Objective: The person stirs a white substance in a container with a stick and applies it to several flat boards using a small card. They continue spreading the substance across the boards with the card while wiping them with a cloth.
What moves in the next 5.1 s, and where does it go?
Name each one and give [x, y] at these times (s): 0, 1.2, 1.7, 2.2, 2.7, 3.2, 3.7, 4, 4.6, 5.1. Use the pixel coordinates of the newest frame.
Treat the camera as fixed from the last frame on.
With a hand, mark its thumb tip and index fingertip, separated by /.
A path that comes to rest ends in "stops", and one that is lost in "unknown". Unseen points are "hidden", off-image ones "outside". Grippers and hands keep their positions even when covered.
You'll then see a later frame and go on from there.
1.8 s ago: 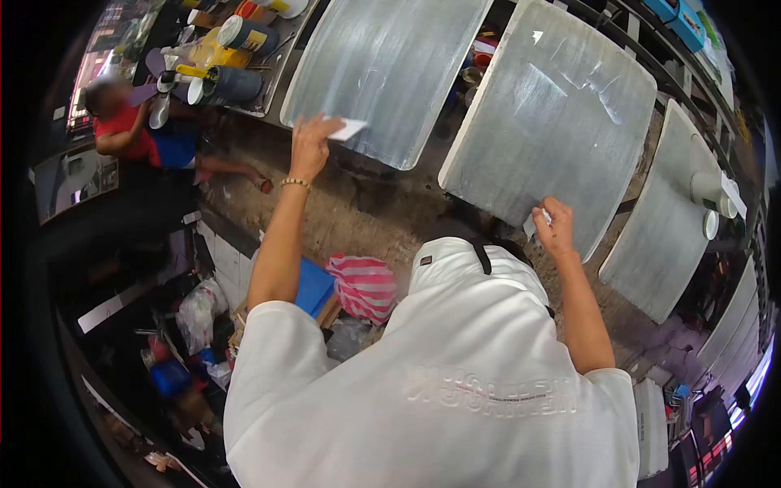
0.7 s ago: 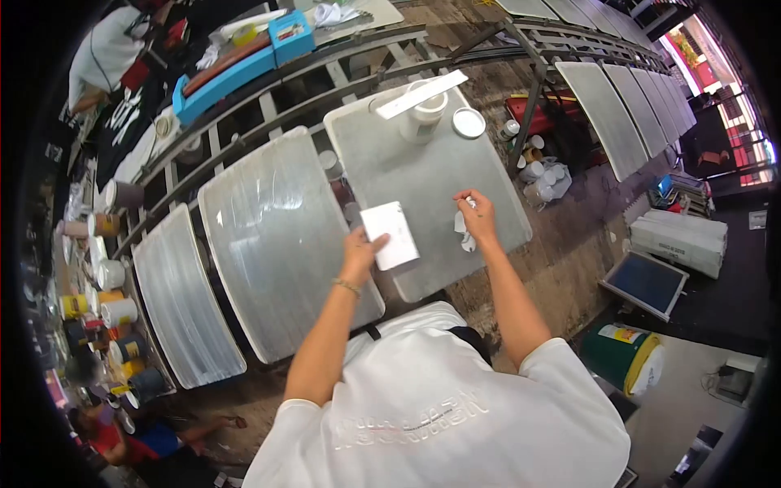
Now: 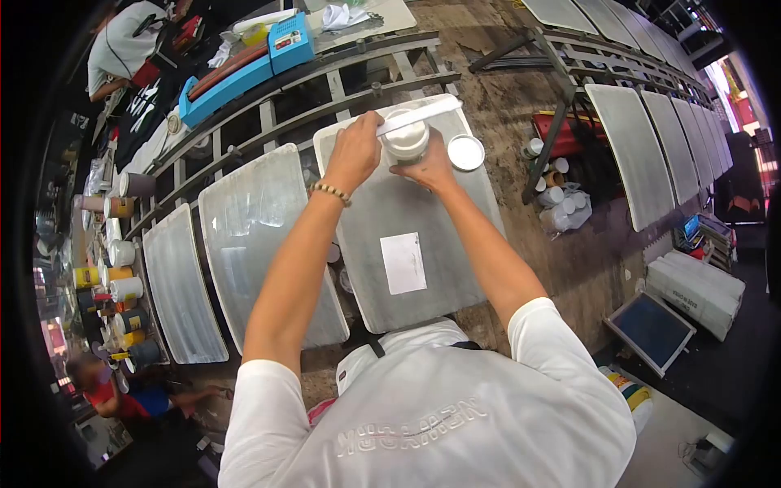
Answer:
white plastic container: [404, 137] [323, 186] [265, 219] [259, 212] [289, 216] [326, 223] [352, 216] [381, 208] [418, 165] [407, 160]
flat white stirring stick: [419, 115] [271, 236] [234, 254] [209, 259] [240, 226] [220, 235] [260, 250] [353, 229] [386, 213] [348, 207]
left hand: [376, 138]/[377, 120] [254, 250]/[264, 258] [223, 262]/[231, 267] [208, 275]/[214, 274] [248, 246]/[243, 239] [218, 259]/[216, 248] [230, 271]/[239, 266] [330, 235]/[330, 240] [362, 222]/[374, 230] [326, 223]/[339, 229]
right hand: [393, 164]/[421, 121] [337, 200]/[318, 162] [278, 225]/[249, 199] [270, 229]/[251, 196] [284, 246]/[284, 200] [315, 253]/[323, 205] [357, 238]/[357, 196] [403, 219]/[389, 181] [445, 174]/[426, 134] [430, 172]/[414, 132]

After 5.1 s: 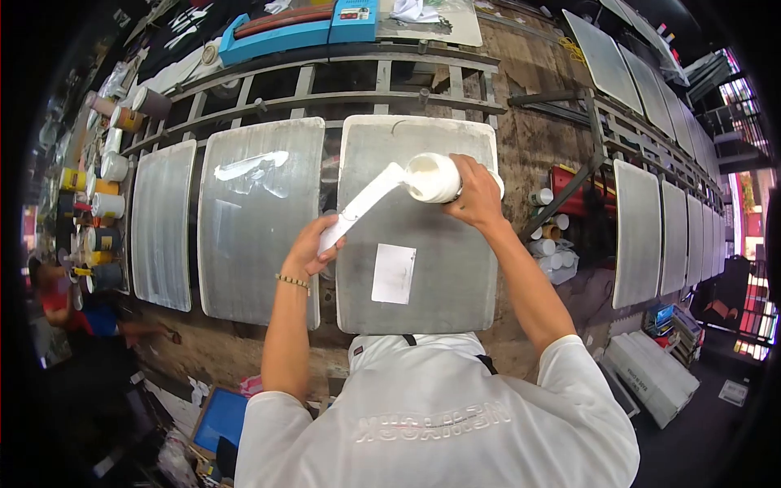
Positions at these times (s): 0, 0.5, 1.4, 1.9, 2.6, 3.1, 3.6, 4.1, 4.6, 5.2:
crumpled white cloth: hidden hidden hidden hidden hidden hidden [634, 210] [635, 206] [607, 253] hidden
white plastic container: [433, 178] [471, 178] [505, 257] [486, 251] [487, 253] [634, 220] [655, 193] [654, 178] stops
flat white stirring stick: [361, 205] [379, 171] [424, 190] [408, 186] [422, 183] [547, 187] [628, 171] [662, 179] stops
left hand: [335, 214]/[346, 223] [373, 198]/[371, 189] [404, 199]/[403, 196] [389, 215]/[385, 203] [400, 205]/[395, 188] [538, 193]/[537, 198] [626, 178]/[622, 174] [659, 179]/[656, 174] [637, 183]/[624, 186] [433, 277]/[429, 265]
right hand: [452, 198]/[451, 156] [455, 206]/[487, 172] [483, 278]/[513, 243] [472, 271]/[497, 232] [478, 272]/[503, 234] [620, 223]/[640, 221] [642, 190]/[654, 196] [640, 181]/[654, 184] [600, 241]/[599, 239] [480, 212]/[511, 178]

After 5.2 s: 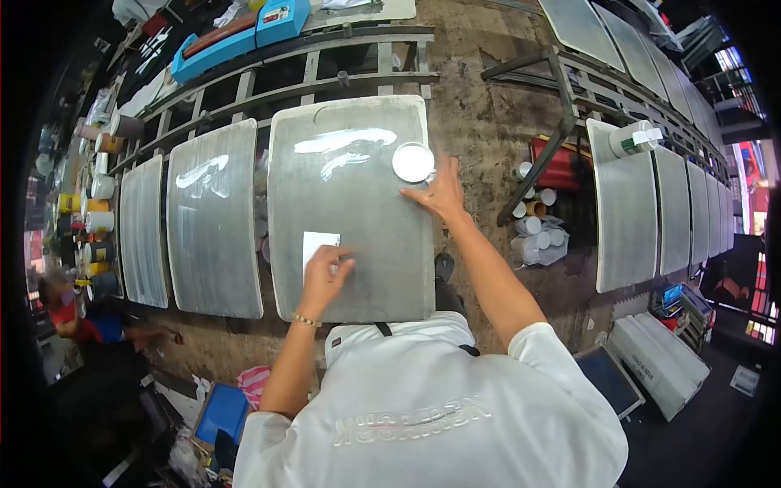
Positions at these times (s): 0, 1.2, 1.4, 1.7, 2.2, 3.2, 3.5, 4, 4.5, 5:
white rectangular card: [320, 253] [326, 258] [317, 266] [258, 269] [208, 265] [210, 218] [183, 170] [180, 213] [189, 249] [200, 147]
crumpled white cloth: hidden [611, 209] [598, 227] [437, 265] [273, 282] [295, 304] [293, 294] [296, 269] stops
round white lid: [412, 162] [617, 180] stops
left hand: [351, 263]/[348, 250] [323, 261]/[320, 252] [312, 270]/[311, 257] [248, 275]/[258, 263] [200, 264]/[201, 251] [205, 224]/[211, 213] [176, 174]/[184, 167] [170, 217]/[177, 207] [185, 260]/[188, 244] [189, 152]/[198, 141]
right hand: [405, 189]/[442, 148] [613, 182]/[634, 195] [610, 191]/[616, 197] [425, 242]/[431, 246] [291, 262]/[277, 253] [296, 293]/[295, 286] [291, 279]/[294, 274] [289, 262]/[296, 262] stops

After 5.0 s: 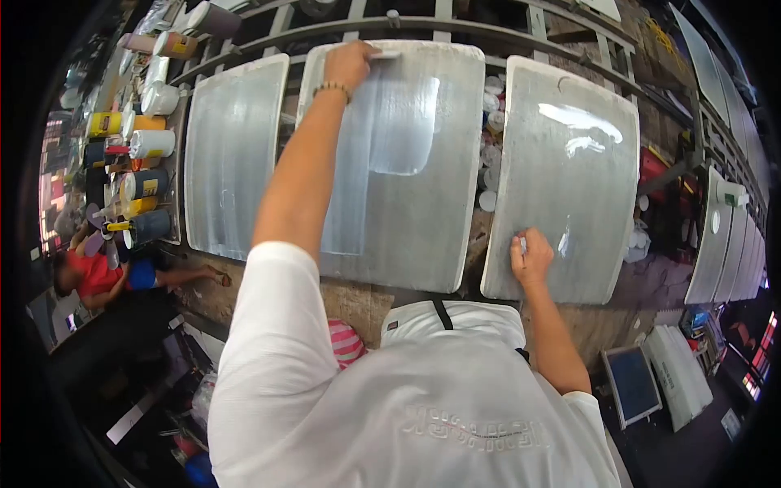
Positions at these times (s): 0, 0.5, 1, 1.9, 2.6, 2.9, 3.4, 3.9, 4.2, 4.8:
white rectangular card: [378, 55] [372, 272] [438, 111] [454, 100] [440, 187] [433, 308] [412, 63] [389, 319] [360, 135] [351, 250]
crumpled white cloth: [522, 244] [522, 244] [552, 225] stops
left hand: [360, 56]/[378, 47] [353, 280]/[372, 262] [427, 115]/[440, 101] [445, 108]/[463, 89] [431, 200]/[449, 181] [424, 319]/[437, 300] [396, 67]/[407, 57] [378, 329]/[391, 309] [340, 140]/[357, 122] [339, 265]/[354, 241]
right hand: [516, 237]/[521, 238] [515, 238]/[520, 239] [555, 199]/[555, 198] [551, 187]/[557, 186] stops

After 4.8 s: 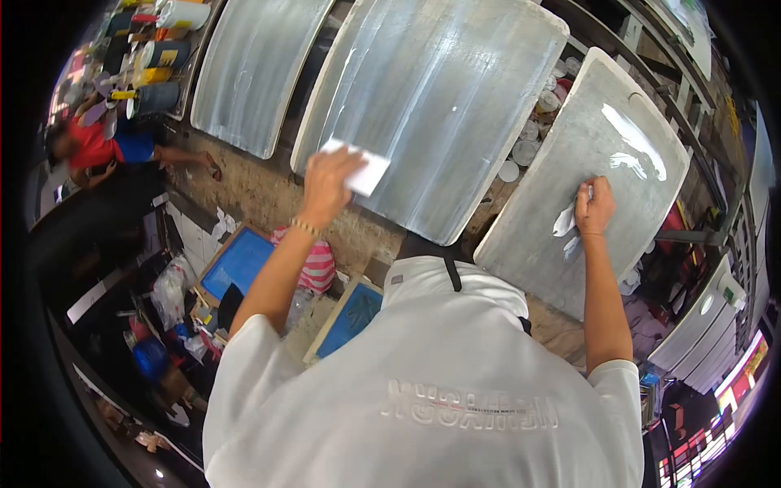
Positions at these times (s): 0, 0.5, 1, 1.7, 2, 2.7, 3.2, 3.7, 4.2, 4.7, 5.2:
white rectangular card: [358, 166] [394, 30] [380, 52] [493, 189] [597, 195] outside [347, 198] outside [311, 184] [445, 93] [518, 80]
crumpled white cloth: [566, 217] [566, 217] [566, 218] [591, 214] [600, 307] [519, 274] [505, 265] [505, 263] [505, 264] [506, 264] [511, 264]
left hand: [339, 178]/[364, 158] [370, 26]/[394, 18] [358, 48]/[380, 41] [463, 189]/[496, 178] [595, 203]/[615, 194] outside [336, 211]/[357, 192] outside [298, 194]/[320, 175] [417, 87]/[445, 77] [501, 71]/[517, 67]
right hand: [583, 183]/[587, 183] [584, 182]/[589, 183] [583, 184]/[588, 184] [617, 213]/[616, 214] [625, 307]/[622, 309] [520, 256]/[525, 256] [509, 248]/[515, 250] [510, 250]/[516, 253] [509, 246]/[515, 247] [510, 247]/[517, 249] [513, 252]/[518, 250]

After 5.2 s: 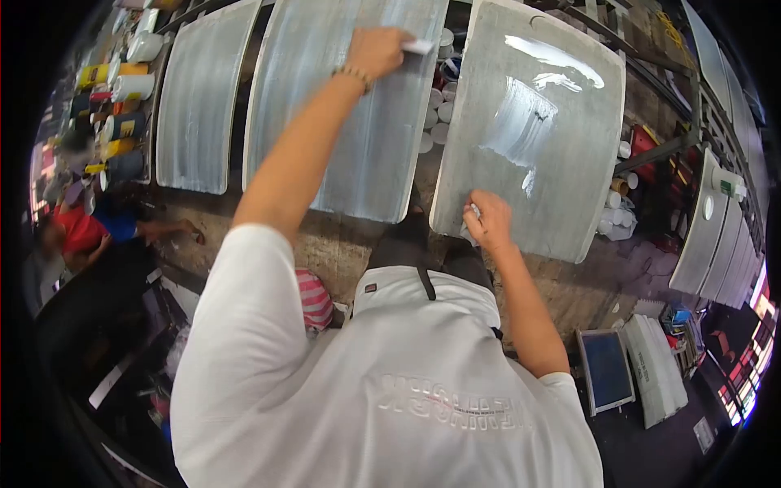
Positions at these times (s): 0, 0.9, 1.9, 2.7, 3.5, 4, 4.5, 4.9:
white rectangular card: [412, 46] [351, 184] [509, 150] [516, 62] [520, 55] [518, 194] [572, 101] [538, 242]
crumpled white cloth: [470, 220] [516, 251] [591, 259] [604, 172] [600, 175] [601, 175] [609, 172] [614, 174]
left hand: [393, 43]/[409, 35] [352, 190]/[353, 178] [496, 161]/[517, 144] [505, 68]/[525, 55] [505, 52]/[517, 45] [498, 204]/[521, 184] [559, 102]/[573, 90] [528, 244]/[546, 223]
right hand: [467, 206]/[472, 203] [528, 237]/[525, 239] [603, 243]/[598, 244] [606, 137]/[605, 136] [602, 136]/[602, 135] [604, 136]/[604, 135] [613, 138]/[608, 139] [618, 141]/[611, 143]

